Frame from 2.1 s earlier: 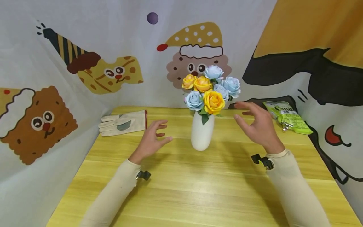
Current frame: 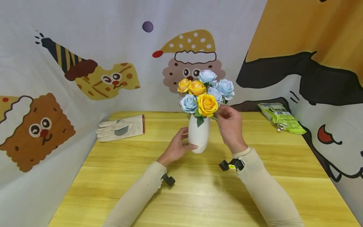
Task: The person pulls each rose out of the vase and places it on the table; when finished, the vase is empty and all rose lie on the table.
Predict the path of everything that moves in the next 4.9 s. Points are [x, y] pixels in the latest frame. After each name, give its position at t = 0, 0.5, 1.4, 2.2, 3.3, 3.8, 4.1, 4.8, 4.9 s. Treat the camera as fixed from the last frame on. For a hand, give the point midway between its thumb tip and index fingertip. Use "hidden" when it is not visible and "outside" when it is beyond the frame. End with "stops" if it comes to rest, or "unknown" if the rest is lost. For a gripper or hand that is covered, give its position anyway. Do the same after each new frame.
light blue rose: [225, 89] [227, 83] [230, 73] [217, 84] [237, 56] [241, 48] [260, 34] [334, 16] [328, 23]
right hand: [216, 110] [217, 106] [220, 97] [215, 101] [229, 77] [231, 68] [248, 54] [306, 38] [302, 45]

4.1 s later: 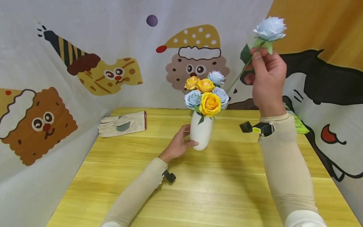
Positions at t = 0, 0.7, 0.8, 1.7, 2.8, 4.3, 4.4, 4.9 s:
light blue rose: [270, 30] [349, 12] [342, 19] [262, 100] [245, 134] [241, 135] stops
right hand: [255, 51] [317, 35] [312, 42] [260, 115] [248, 144] [226, 116] [223, 115] [213, 111]

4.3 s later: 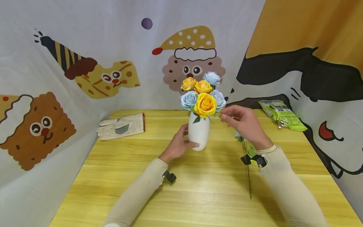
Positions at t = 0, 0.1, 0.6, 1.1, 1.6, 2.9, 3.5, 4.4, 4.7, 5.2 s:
light blue rose: [219, 100] [219, 100] [219, 100] [217, 98] [217, 82] [216, 90] [221, 71] [255, 37] [290, 18] [301, 34]
right hand: [222, 115] [220, 115] [210, 110] [209, 109] [211, 102] [213, 101] [216, 89] [236, 60] [262, 46] [281, 60]

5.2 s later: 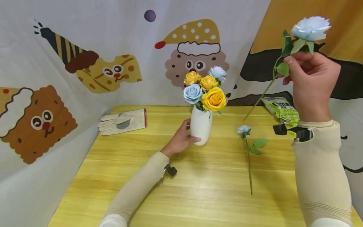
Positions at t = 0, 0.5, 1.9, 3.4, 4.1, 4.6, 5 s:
light blue rose: [311, 29] [287, 72] [259, 127] [265, 133] stops
right hand: [289, 55] [279, 91] [263, 139] [269, 136] [251, 118] [228, 109] [214, 109]

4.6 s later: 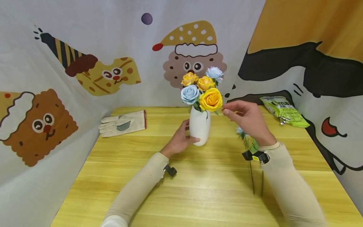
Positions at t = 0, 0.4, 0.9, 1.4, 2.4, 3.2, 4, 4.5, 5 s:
large yellow rose: [210, 100] [210, 100] [209, 99] [209, 92] [224, 61] [296, 8] [279, 30] [253, 75] [240, 102]
right hand: [225, 109] [212, 109] [206, 108] [207, 107] [216, 88] [258, 45] [261, 69] [249, 103] [241, 125]

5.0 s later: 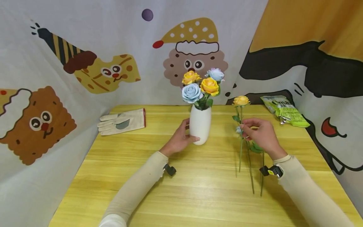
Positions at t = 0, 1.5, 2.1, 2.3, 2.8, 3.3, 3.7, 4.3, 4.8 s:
large yellow rose: [241, 101] [231, 128] [229, 129] [229, 129] [229, 129] hidden hidden hidden hidden
right hand: [242, 124] [237, 146] [236, 128] [234, 122] [220, 110] [209, 103] [207, 100] [206, 100] [208, 94]

